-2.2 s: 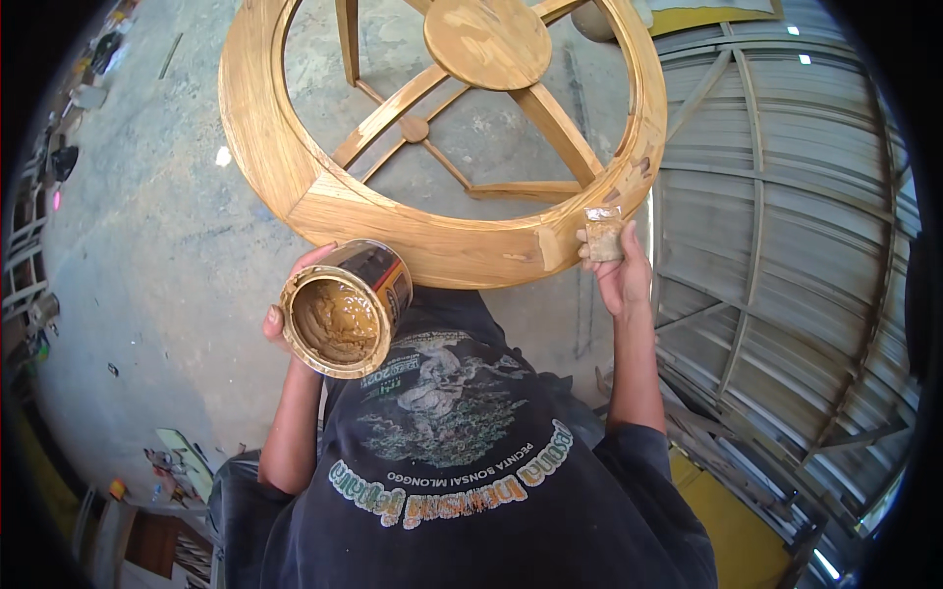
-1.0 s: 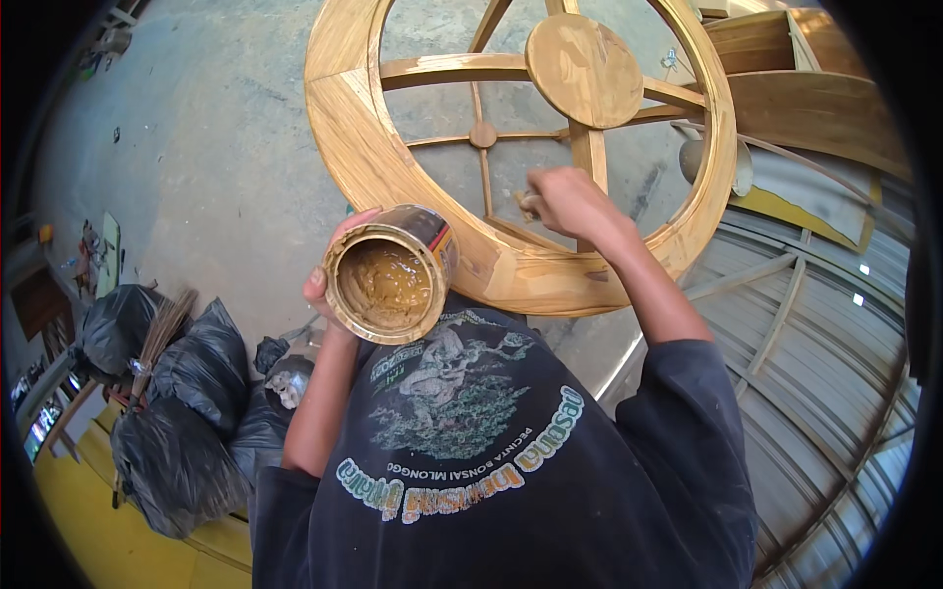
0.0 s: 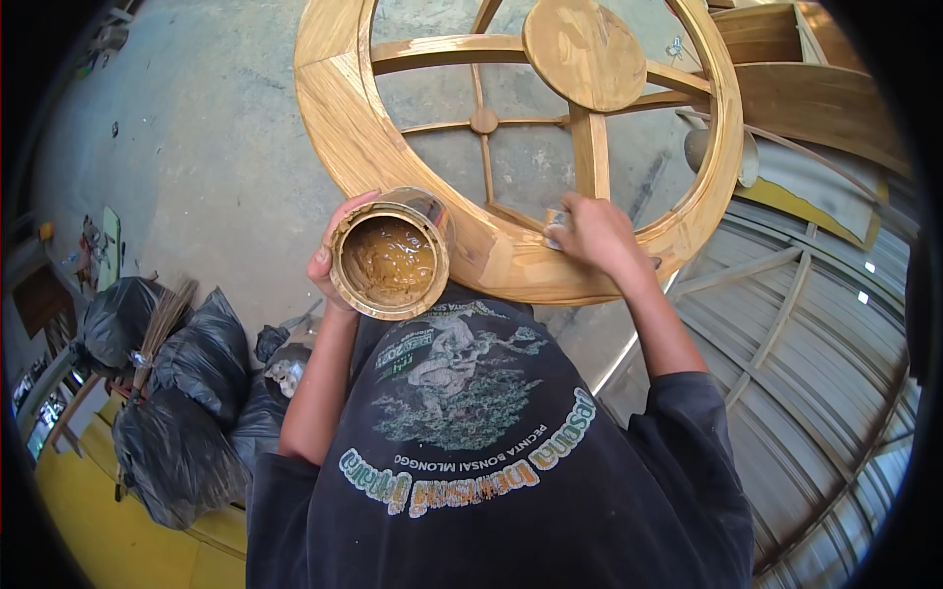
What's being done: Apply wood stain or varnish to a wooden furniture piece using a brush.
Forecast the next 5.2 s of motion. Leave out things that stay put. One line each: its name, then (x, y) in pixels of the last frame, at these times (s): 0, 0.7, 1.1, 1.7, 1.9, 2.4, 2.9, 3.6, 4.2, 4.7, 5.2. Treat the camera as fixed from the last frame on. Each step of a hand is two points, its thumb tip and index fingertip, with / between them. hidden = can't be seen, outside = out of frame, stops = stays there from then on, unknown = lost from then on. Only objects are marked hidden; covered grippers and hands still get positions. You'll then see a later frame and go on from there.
open can of brown wood filler: (392, 255) (389, 253) (389, 253) (364, 273) (321, 283) (258, 201) (211, 178) (211, 153) (212, 195) (219, 181) (200, 123)
small flat applicator: (557, 225) (547, 214) (524, 215) (540, 183) (532, 169) (445, 82) (410, 77) (439, 89) (403, 64) (376, 62) (352, 77)
left hand: (318, 242)/(375, 193) (317, 243)/(375, 193) (318, 242)/(376, 192) (287, 274)/(345, 213) (245, 296)/(302, 232) (188, 207)/(232, 163) (158, 181)/(194, 145) (155, 154)/(199, 120) (153, 183)/(194, 153) (150, 183)/(196, 141) (153, 110)/(205, 89)
right hand: (553, 224)/(574, 210) (533, 209)/(553, 212) (523, 209)/(539, 203) (526, 181)/(537, 184) (513, 166)/(521, 168) (431, 83)/(457, 76) (398, 61)/(430, 74) (423, 92)/(464, 85) (410, 71)/(414, 65) (374, 64)/(383, 55) (358, 102)/(350, 67)

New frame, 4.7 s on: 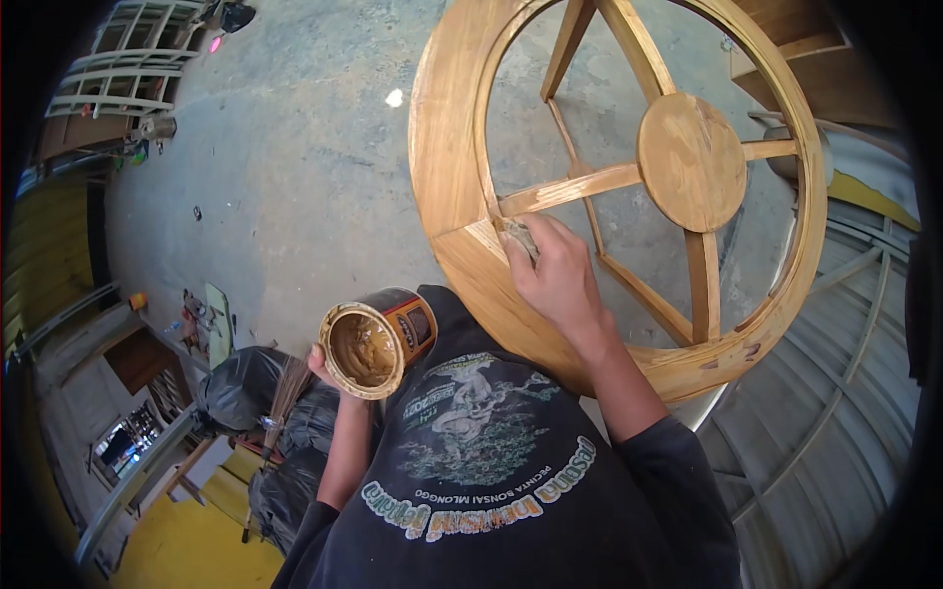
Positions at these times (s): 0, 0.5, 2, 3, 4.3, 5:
open can of brown wood filler: (377, 342) (331, 278) (350, 222) (476, 113) stops
small flat applicator: (516, 237) (490, 243) (361, 271) (464, 265) (476, 244) (485, 232)
left hand: (304, 350)/(339, 306) (269, 267)/(320, 238) (289, 210)/(331, 173) (429, 56)/(493, 58) (430, 59)/(500, 61) (431, 60)/(500, 62)
right hand: (515, 240)/(520, 227) (504, 271)/(487, 235) (367, 283)/(370, 270) (463, 295)/(472, 256) (464, 263)/(488, 237) (479, 253)/(502, 228)

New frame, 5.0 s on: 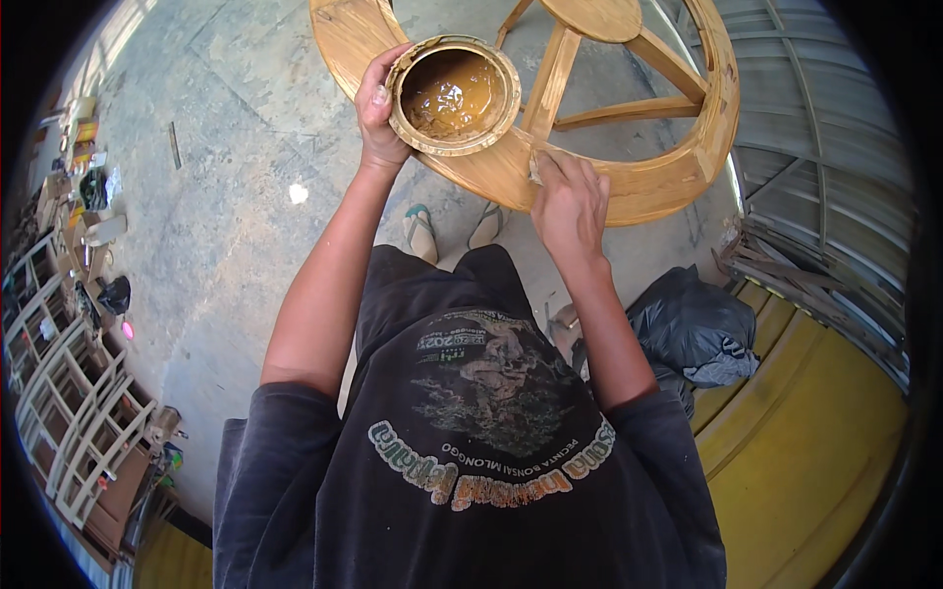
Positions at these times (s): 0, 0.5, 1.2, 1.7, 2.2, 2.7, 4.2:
open can of brown wood filler: (452, 97) (452, 98) (451, 93) (457, 92) (454, 95) (456, 93) (419, 81)
small flat applicator: (538, 168) (521, 229) (554, 199) (526, 194) (523, 240) (545, 175) (539, 251)
left hand: (375, 86)/(409, 47) (375, 85)/(408, 46) (374, 82)/(405, 47) (379, 81)/(411, 45) (377, 82)/(410, 44) (380, 82)/(413, 45) (348, 55)/(395, 37)
right hand: (550, 186)/(545, 153) (539, 246)/(528, 217) (580, 219)/(558, 193) (536, 212)/(529, 182) (533, 260)/(528, 236) (571, 190)/(546, 169) (543, 250)/(539, 241)

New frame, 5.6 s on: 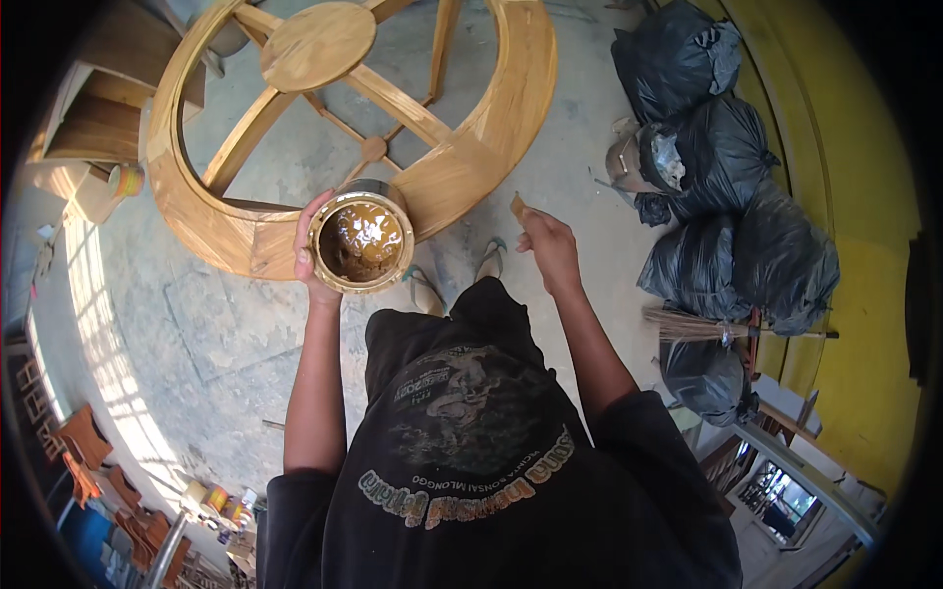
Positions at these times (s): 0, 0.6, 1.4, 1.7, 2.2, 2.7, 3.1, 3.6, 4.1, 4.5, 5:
open can of brown wood filler: (362, 236) (323, 232) (318, 228) (313, 226) (365, 236) (383, 240) (324, 220) (303, 217) (297, 217) (274, 223) (250, 223)
small flat applicator: (520, 209) (502, 183) (501, 184) (502, 182) (464, 242) (436, 250) (418, 256) (489, 217) (483, 183) (488, 196) (495, 180)
left hand: (299, 248)/(328, 192) (259, 242)/(289, 194) (258, 238)/(286, 191) (255, 234)/(283, 188) (306, 246)/(320, 187) (352, 271)/(333, 189) (264, 228)/(287, 184) (243, 232)/(273, 174) (243, 237)/(270, 171) (235, 228)/(263, 183) (251, 205)/(263, 195)
right hand: (524, 216)/(519, 211) (492, 206)/(497, 179) (486, 198)/(498, 176) (488, 201)/(499, 178) (473, 248)/(476, 235) (371, 259)/(365, 248) (425, 266)/(431, 258) (487, 229)/(487, 209) (464, 199)/(479, 178) (476, 202)/(493, 181) (478, 197)/(490, 178)

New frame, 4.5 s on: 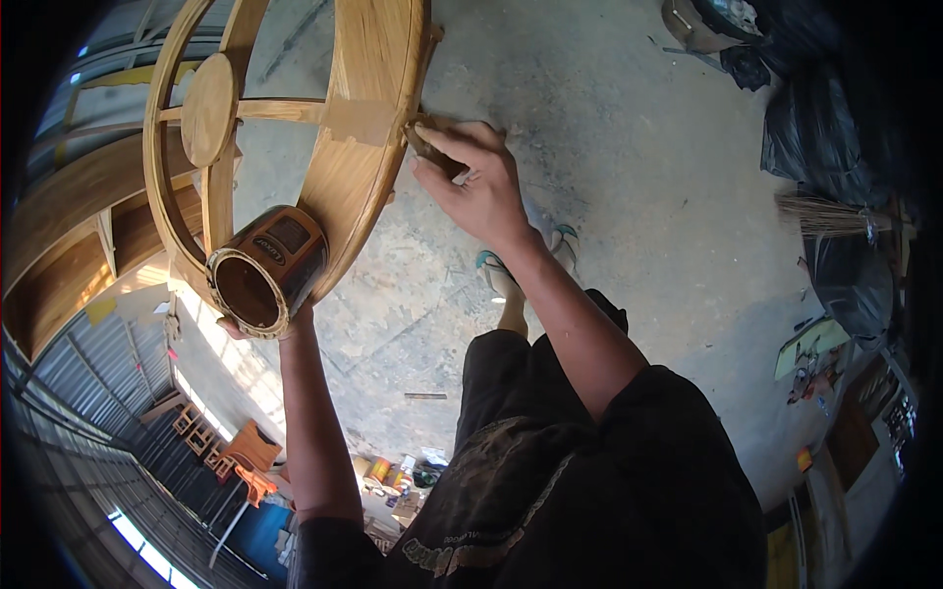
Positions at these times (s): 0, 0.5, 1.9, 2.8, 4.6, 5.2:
small flat applicator: (432, 147) (435, 120) (449, 123) (446, 132) (450, 88) (456, 123)
left hand: (227, 301)/(245, 241) (253, 258)/(271, 236) (256, 266)/(267, 233) (220, 319)/(235, 237) unknown
right hand: (420, 163)/(425, 126) (428, 152)/(420, 123) (448, 154)/(434, 123) (434, 161)/(437, 125) (432, 96)/(437, 68) (451, 139)/(446, 107)

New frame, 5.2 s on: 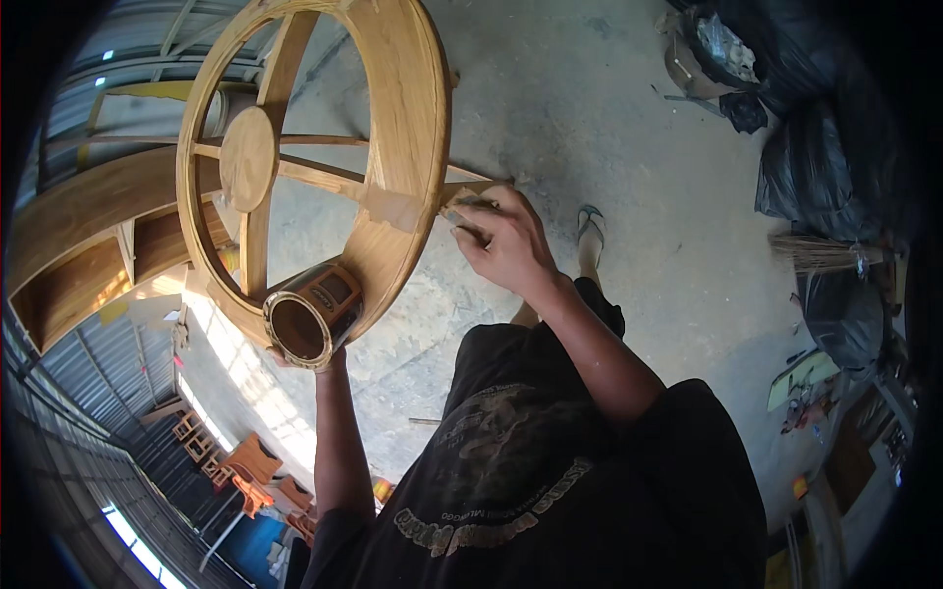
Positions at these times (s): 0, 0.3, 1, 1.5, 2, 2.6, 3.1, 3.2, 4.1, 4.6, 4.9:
open can of brown wood filler: (314, 311) (335, 311) (346, 306) (335, 304) (334, 313) (330, 314) (339, 311) (339, 312) (345, 305) (335, 310) (336, 309)
small flat applicator: (469, 212) (472, 146) (447, 109) (419, 151) (306, 348) (331, 337) (389, 218) (437, 126) (410, 63) (447, 94) (416, 84)
left hand: (264, 351)/(277, 293) (282, 348)/(300, 293) (295, 347)/(311, 288) (289, 341)/(309, 280) (298, 344)/(310, 278) (305, 350)/(313, 276) (295, 350)/(315, 280) (294, 354)/(314, 284) (298, 345)/(312, 291) (291, 349)/(308, 288) (291, 349)/(307, 286)
right hand: (464, 225)/(462, 198) (477, 159)/(466, 129) (443, 106)/(431, 96) (414, 147)/(407, 141) (312, 347)/(304, 337) (334, 337)/(326, 326) (392, 219)/(378, 203) (440, 131)/(428, 117) (416, 62)/(404, 61) (455, 102)/(434, 99) (445, 71)/(406, 84)

